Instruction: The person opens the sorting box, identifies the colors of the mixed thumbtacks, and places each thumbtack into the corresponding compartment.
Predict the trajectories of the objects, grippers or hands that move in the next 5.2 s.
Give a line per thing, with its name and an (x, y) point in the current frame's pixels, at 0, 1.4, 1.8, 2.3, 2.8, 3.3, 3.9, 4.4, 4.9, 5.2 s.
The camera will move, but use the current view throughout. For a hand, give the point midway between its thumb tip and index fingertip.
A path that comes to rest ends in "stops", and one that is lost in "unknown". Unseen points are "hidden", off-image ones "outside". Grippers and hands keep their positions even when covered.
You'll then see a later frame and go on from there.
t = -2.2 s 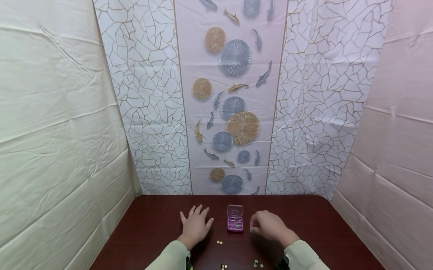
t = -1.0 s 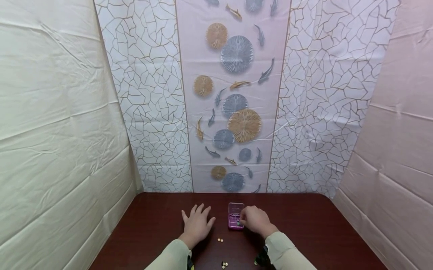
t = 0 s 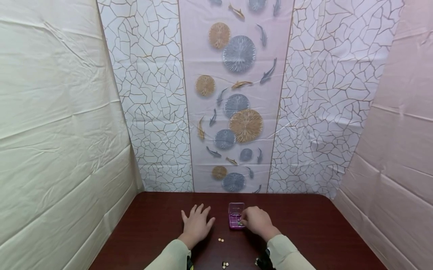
green thumbtack: hidden hidden hidden (258, 259) (255, 250) (248, 229) (241, 221) stops
right hand: (245, 220) (263, 259) (263, 260) (263, 259) (260, 248) (253, 228) (248, 223) stops

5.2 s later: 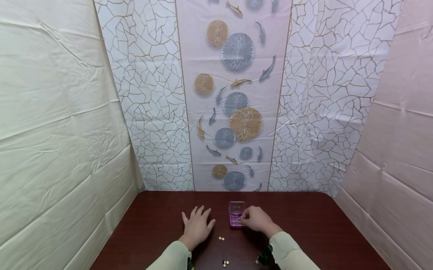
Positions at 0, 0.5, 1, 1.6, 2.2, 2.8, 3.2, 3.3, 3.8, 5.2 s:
green thumbtack: (259, 258) (259, 258) (259, 258) (259, 257) (249, 230) (243, 221) stops
right hand: (247, 221) (260, 236) (265, 255) (264, 256) (254, 230) (248, 221) (247, 221) (247, 221) (247, 221) (259, 254)

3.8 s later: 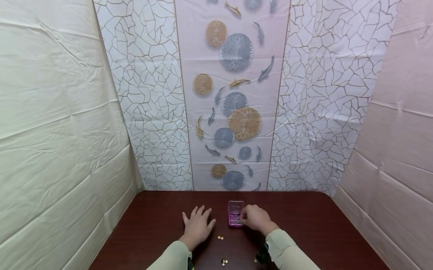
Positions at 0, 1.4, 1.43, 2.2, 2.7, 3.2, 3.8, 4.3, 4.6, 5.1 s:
green thumbtack: (256, 260) (256, 260) (256, 260) (254, 261) (251, 257) (255, 250) (259, 246) stops
right hand: (246, 220) (258, 253) (258, 255) (258, 260) (256, 255) (260, 249) (264, 243) (253, 228) (247, 221) (244, 220)

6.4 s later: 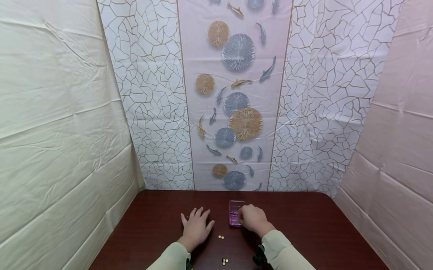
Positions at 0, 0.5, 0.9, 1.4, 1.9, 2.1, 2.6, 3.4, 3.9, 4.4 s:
green thumbtack: (259, 246) (259, 246) (259, 246) (259, 246) (259, 246) (259, 245) (253, 232) (241, 220) stops
right hand: (243, 219) (249, 220) (257, 228) (262, 240) (263, 243) (264, 243) (259, 230) (245, 218) stops

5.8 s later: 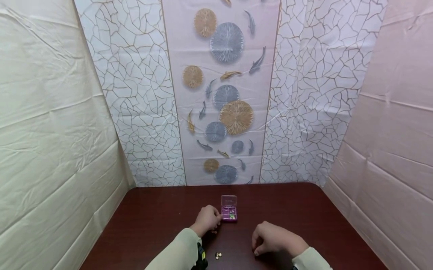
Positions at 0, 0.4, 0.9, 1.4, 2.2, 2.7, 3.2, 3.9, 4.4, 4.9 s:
green thumbtack: (256, 254) (256, 253) (251, 237) (239, 215) (234, 213) (234, 213) (233, 214) (232, 217) hidden hidden
right hand: (258, 249) (260, 252) (256, 234) (243, 214) (237, 212) (237, 212) (237, 212) (235, 214) (232, 220) (220, 230)

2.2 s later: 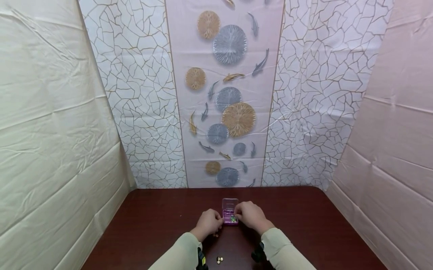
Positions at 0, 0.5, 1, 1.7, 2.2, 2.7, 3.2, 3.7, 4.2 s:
yellow thumbtack: (217, 236) (217, 236) (217, 236) (217, 236) (217, 236) (217, 236) (217, 234) (222, 231) (229, 219)
left hand: (226, 222) (227, 222) (227, 222) (227, 223) (227, 223) (219, 221) (214, 221) (217, 221) (225, 221)
right hand: (239, 215) (239, 215) (239, 216) (237, 217) (233, 224) (222, 233) (221, 234) (225, 229) (232, 216)

